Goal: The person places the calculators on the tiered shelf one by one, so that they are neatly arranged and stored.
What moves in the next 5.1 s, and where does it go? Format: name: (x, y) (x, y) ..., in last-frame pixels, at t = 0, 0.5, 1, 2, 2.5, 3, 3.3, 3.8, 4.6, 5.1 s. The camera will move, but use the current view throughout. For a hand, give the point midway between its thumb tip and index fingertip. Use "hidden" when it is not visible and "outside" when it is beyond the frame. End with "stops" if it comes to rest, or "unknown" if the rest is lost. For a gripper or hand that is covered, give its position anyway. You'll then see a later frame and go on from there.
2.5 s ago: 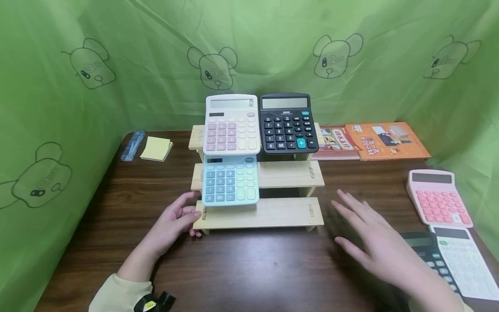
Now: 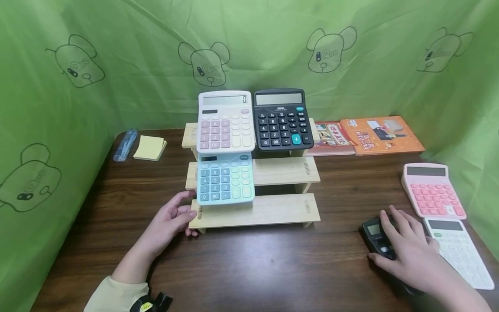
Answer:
black calculator with gray keys: (401, 253) (387, 232) (361, 204) (320, 190) (312, 189) (306, 188) (298, 185) (297, 186) (289, 181) (284, 177)
right hand: (374, 234) (363, 215) (336, 187) (293, 190) (286, 193) (285, 192) (279, 196) (283, 202) (290, 196) (289, 192)

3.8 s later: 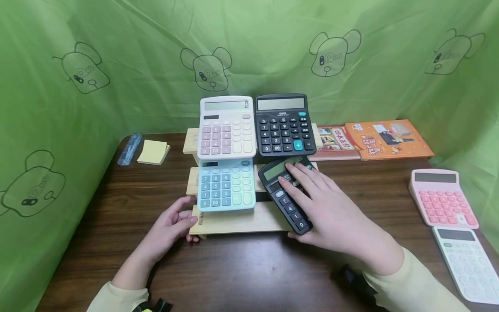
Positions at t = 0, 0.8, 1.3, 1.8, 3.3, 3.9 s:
black calculator with gray keys: (299, 192) (291, 187) (286, 183) (283, 178) stops
right hand: (284, 209) (291, 203) (291, 198) (289, 192) (301, 189) (376, 171)

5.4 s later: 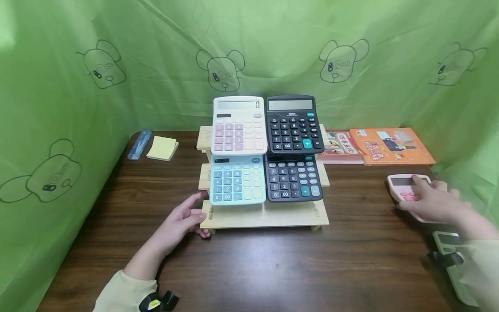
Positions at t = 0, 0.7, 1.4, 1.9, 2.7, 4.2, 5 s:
pink calculator: hidden (368, 212) (333, 232) (315, 234) (292, 232) (262, 222) (250, 219)

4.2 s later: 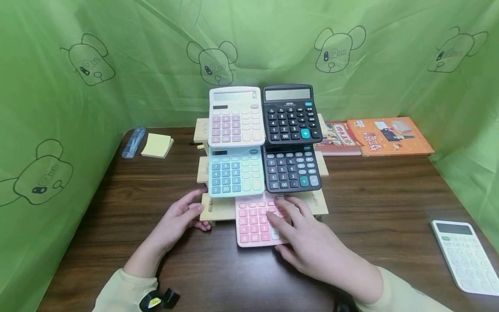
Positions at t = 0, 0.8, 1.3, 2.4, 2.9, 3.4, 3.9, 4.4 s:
pink calculator: (261, 214) (250, 211) (246, 210) (238, 209) stops
right hand: (271, 232) (260, 229) (256, 228) (247, 228) (246, 228) (262, 242) (300, 240) (338, 221)

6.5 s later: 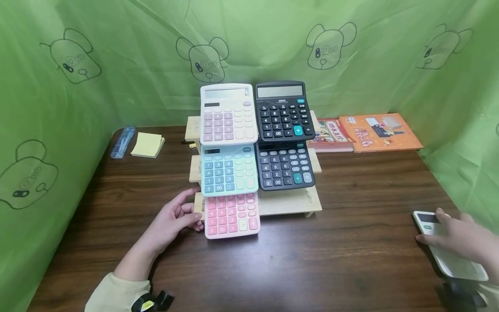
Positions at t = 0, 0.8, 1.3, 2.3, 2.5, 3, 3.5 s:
white calculator with a green key: (449, 244) (429, 236) (381, 212) (317, 217) (313, 216) (306, 212) (302, 211)
right hand: (434, 223) (413, 213) (361, 195) (299, 213) (295, 214) (294, 217) (282, 222)

